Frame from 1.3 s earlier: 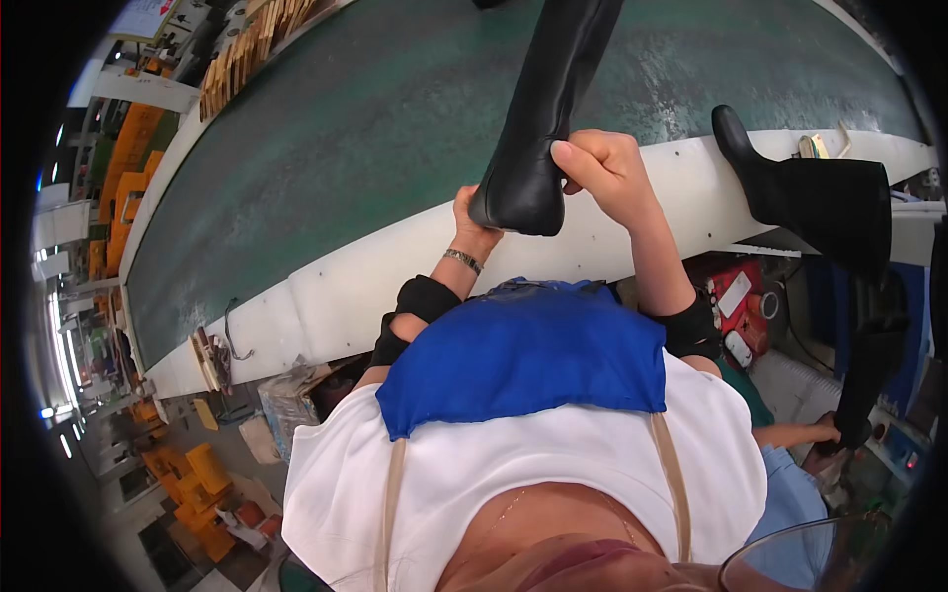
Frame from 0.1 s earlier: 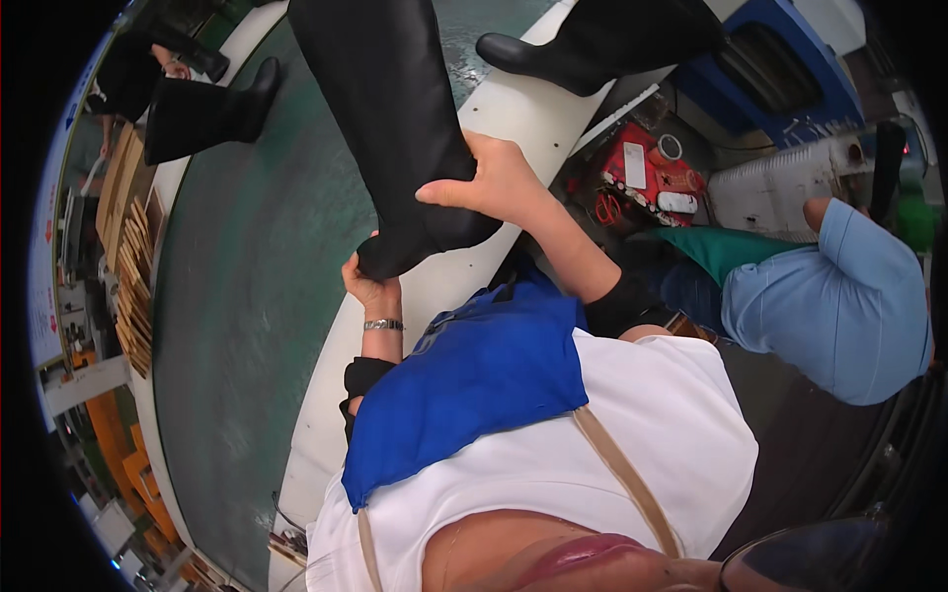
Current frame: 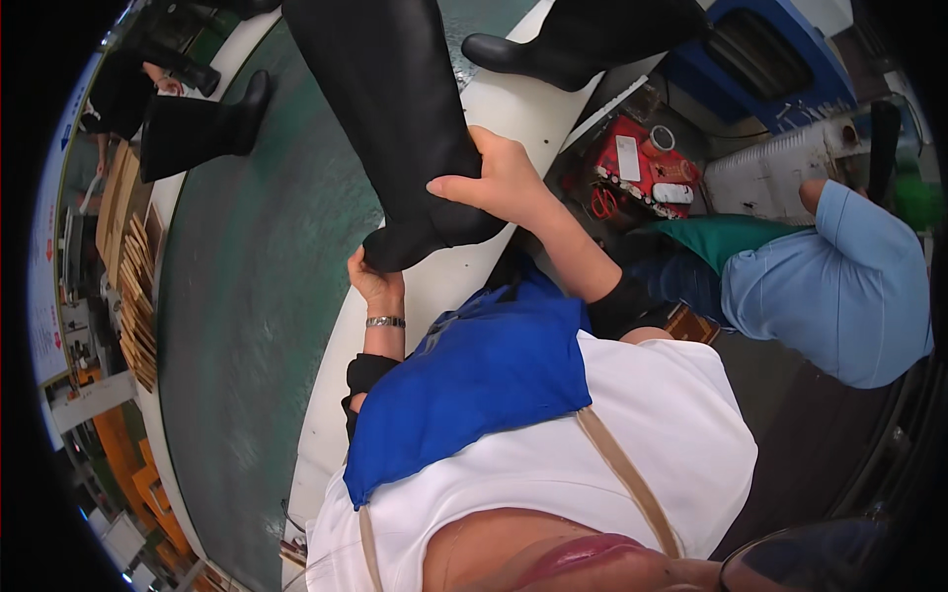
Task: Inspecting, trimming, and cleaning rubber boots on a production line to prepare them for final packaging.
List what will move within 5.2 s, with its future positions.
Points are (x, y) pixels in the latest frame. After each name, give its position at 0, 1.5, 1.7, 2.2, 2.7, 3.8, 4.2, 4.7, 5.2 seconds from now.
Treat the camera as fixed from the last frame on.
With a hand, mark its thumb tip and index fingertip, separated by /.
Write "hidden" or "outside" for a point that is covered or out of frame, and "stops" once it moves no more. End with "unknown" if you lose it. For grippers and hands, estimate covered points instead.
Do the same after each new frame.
black rubber boot: (400, 118) (396, 122) (395, 106) (411, 83) (442, 70) (407, 69) (409, 58) (418, 60) (417, 69)
left hand: (355, 249)/(369, 231) (439, 131)/(359, 121) (444, 122)/(367, 110) (469, 110)/(387, 96) (492, 98)/(414, 77) (441, 76)/(375, 71) (448, 75)/(385, 64) (460, 83)/(393, 66) (452, 93)/(394, 71)
right hand: (436, 188)/(444, 149) (487, 228)/(493, 146) (488, 216)/(500, 152) (524, 213)/(539, 188) (502, 239)/(542, 188) (498, 210)/(513, 149) (503, 204)/(507, 147) (515, 204)/(507, 169) (514, 213)/(503, 181)

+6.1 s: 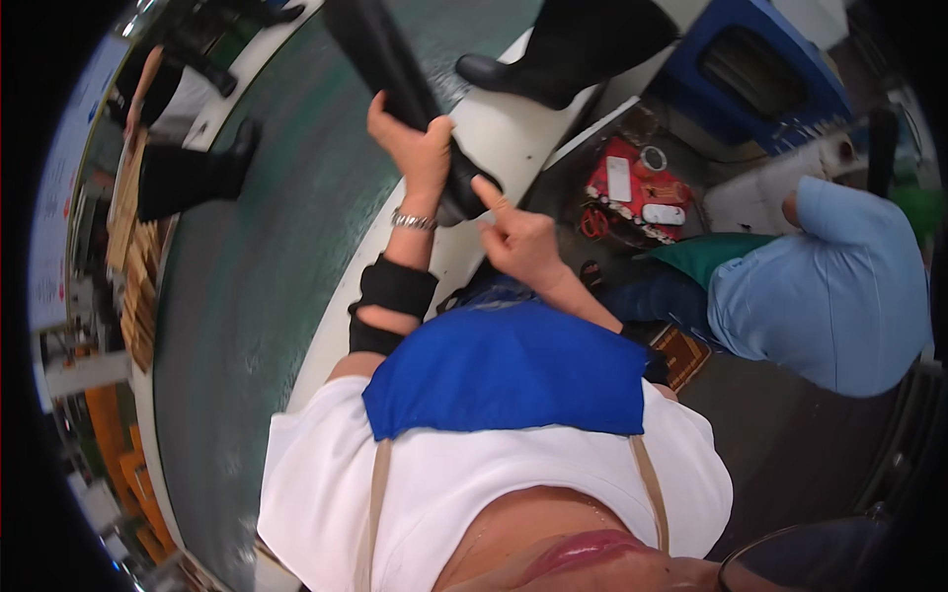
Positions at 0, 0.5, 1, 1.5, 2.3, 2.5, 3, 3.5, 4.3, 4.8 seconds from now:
black rubber boot: (407, 96) (399, 80) (418, 80) (417, 81) (437, 68) (431, 74) (433, 72) (416, 88) (397, 85) (403, 102)
left hand: (440, 117)/(383, 94) (439, 119)/(389, 92) (454, 121)/(391, 95) (449, 119)/(388, 94) (464, 120)/(402, 89) (463, 127)/(402, 97) (466, 125)/(404, 95) (453, 125)/(393, 93) (441, 106)/(373, 92) (415, 104)/(365, 102)
right hand: (488, 221)/(480, 178) (487, 220)/(479, 181) (487, 221)/(485, 183) (485, 219)/(486, 187) (493, 220)/(498, 190) (494, 224)/(498, 194) (494, 226)/(499, 196) (484, 231)/(486, 201) (485, 218)/(488, 173) (480, 216)/(477, 164)

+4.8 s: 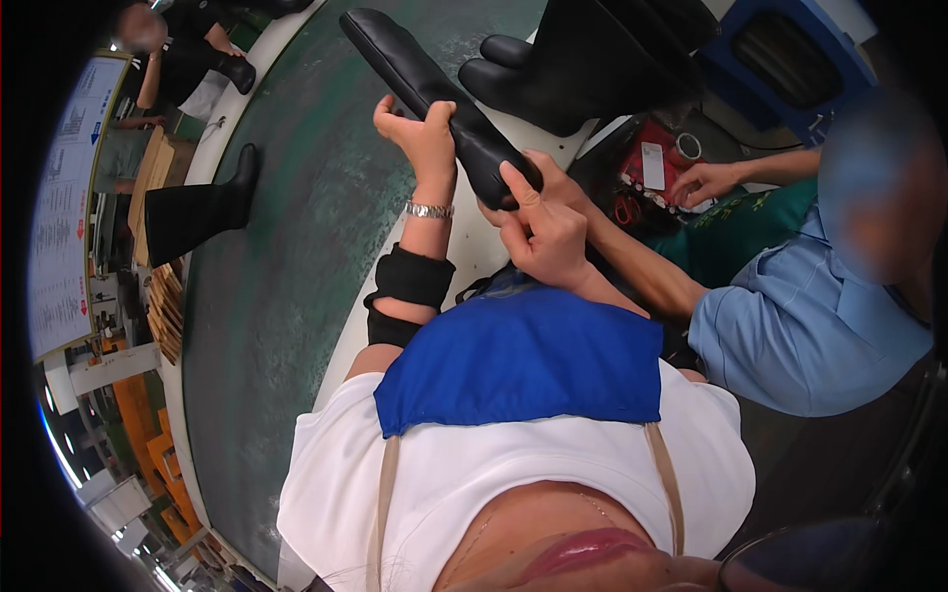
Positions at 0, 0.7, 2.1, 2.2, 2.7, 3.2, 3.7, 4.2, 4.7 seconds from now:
black rubber boot: (432, 96) (874, 158) stops
black rubber boot: (578, 71) (578, 71) (511, 117) (513, 120) (509, 151) (537, 180) (510, 156) (508, 152) (527, 150)
left hand: (446, 99)/(393, 96) (509, 162)/(479, 131) (555, 133)/(560, 110) (558, 137)/(560, 113) (532, 222)/(551, 217) (517, 201)/(520, 206) (501, 141)/(516, 153) (504, 152)/(510, 156) (504, 132)/(483, 157)
right hand: (514, 216)/(512, 166) (653, 178)/(676, 159) (637, 190)/(657, 167) (637, 179)/(657, 157) (632, 220)/(630, 215) (624, 234)/(623, 228) (620, 237)/(619, 229) (618, 235)/(614, 231) (610, 197)/(600, 184)

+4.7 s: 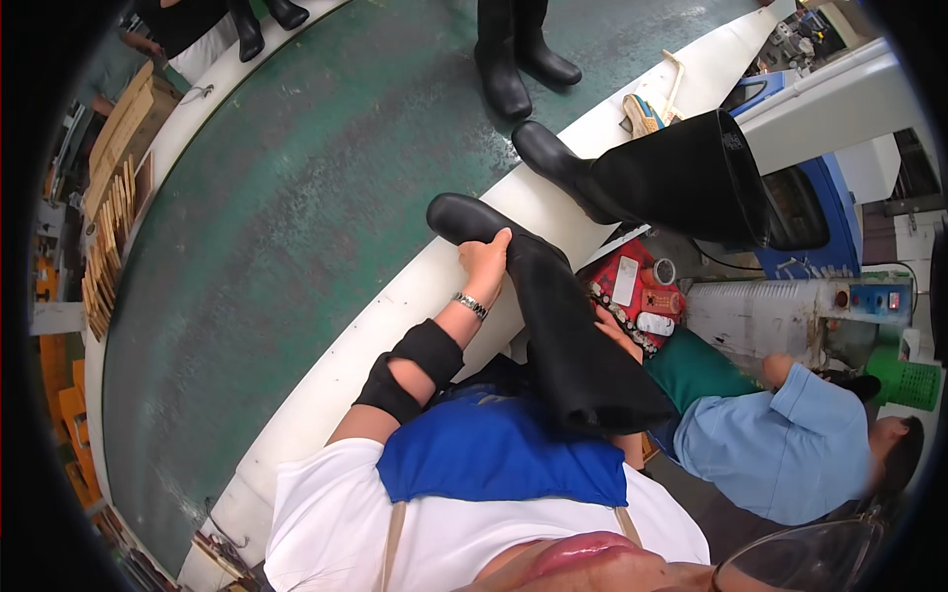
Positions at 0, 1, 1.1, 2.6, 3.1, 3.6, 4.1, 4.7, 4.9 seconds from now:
black rubber boot: (560, 318) (555, 282) (555, 285) (587, 277) (593, 282) (532, 325) (412, 372) (425, 349) (409, 363)
black rubber boot: (659, 178) (659, 178) (659, 178) (659, 178) (659, 178) (659, 178) (662, 165) (700, 174) (690, 186)
left hand: (507, 229)/(472, 241) (494, 210)/(469, 179) (495, 211)/(471, 180) (507, 219)/(500, 197) (518, 218)/(521, 216) (455, 206)/(478, 257) (337, 274)/(372, 322) (386, 300)/(392, 311) (380, 295)/(385, 309)
right hand: (601, 342)/(594, 324) (585, 322)/(597, 299) (585, 322)/(595, 298) (591, 324)/(594, 306) (587, 331)/(591, 312) (585, 340)/(593, 302) (694, 188)/(698, 178) (750, 210)/(739, 200) (706, 216)/(712, 205)

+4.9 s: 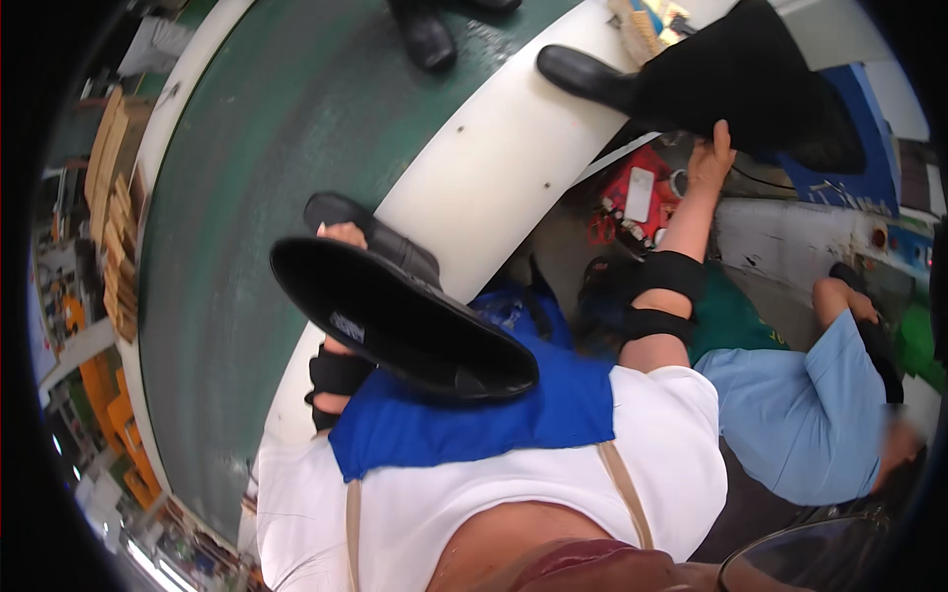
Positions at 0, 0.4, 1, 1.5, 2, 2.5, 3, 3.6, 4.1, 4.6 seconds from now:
black rubber boot: (393, 296) (294, 319) (281, 329) (221, 295) (244, 251) (244, 270) (242, 292) (254, 281) (258, 261) (234, 256)
black rubber boot: (696, 86) (656, 96) (668, 134) stops
left hand: (356, 232)/(364, 244) (241, 258)/(262, 277) (238, 277)/(252, 284) (259, 236)/(255, 228) (264, 228)/(261, 217) (247, 302)/(230, 289) (241, 291)/(206, 299) (252, 277)/(215, 290) (255, 259)/(219, 273) (255, 261)/(213, 276)
right hand: (725, 126)/(733, 114) (688, 103)/(702, 113) (546, 188)/(595, 165) (350, 313)/(348, 247) (351, 316)/(349, 252) (348, 318)/(348, 251) (353, 325)/(345, 258) (350, 321)/(328, 267) (362, 318)/(336, 257) (355, 311)/(330, 263)

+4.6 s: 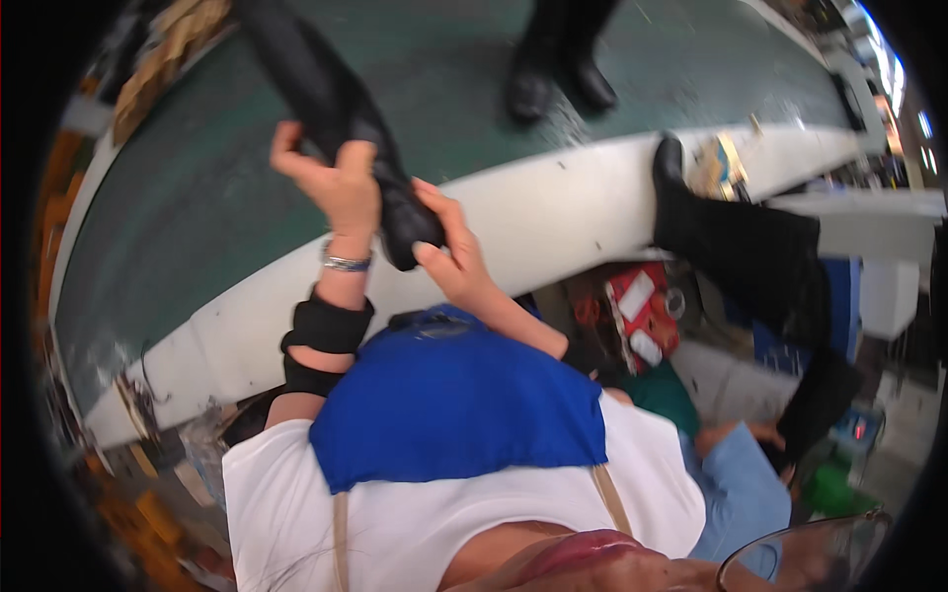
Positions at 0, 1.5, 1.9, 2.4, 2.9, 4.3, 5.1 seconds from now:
black rubber boot: (344, 118) (334, 154) (337, 139) (333, 133) (366, 123) (396, 106) (436, 181)
left hand: (356, 140)/(299, 121) (413, 253)/(332, 184) (419, 254)/(344, 181) (427, 232)/(341, 181) (463, 223)/(363, 166) (457, 205)/(386, 162) (439, 244)/(426, 235)

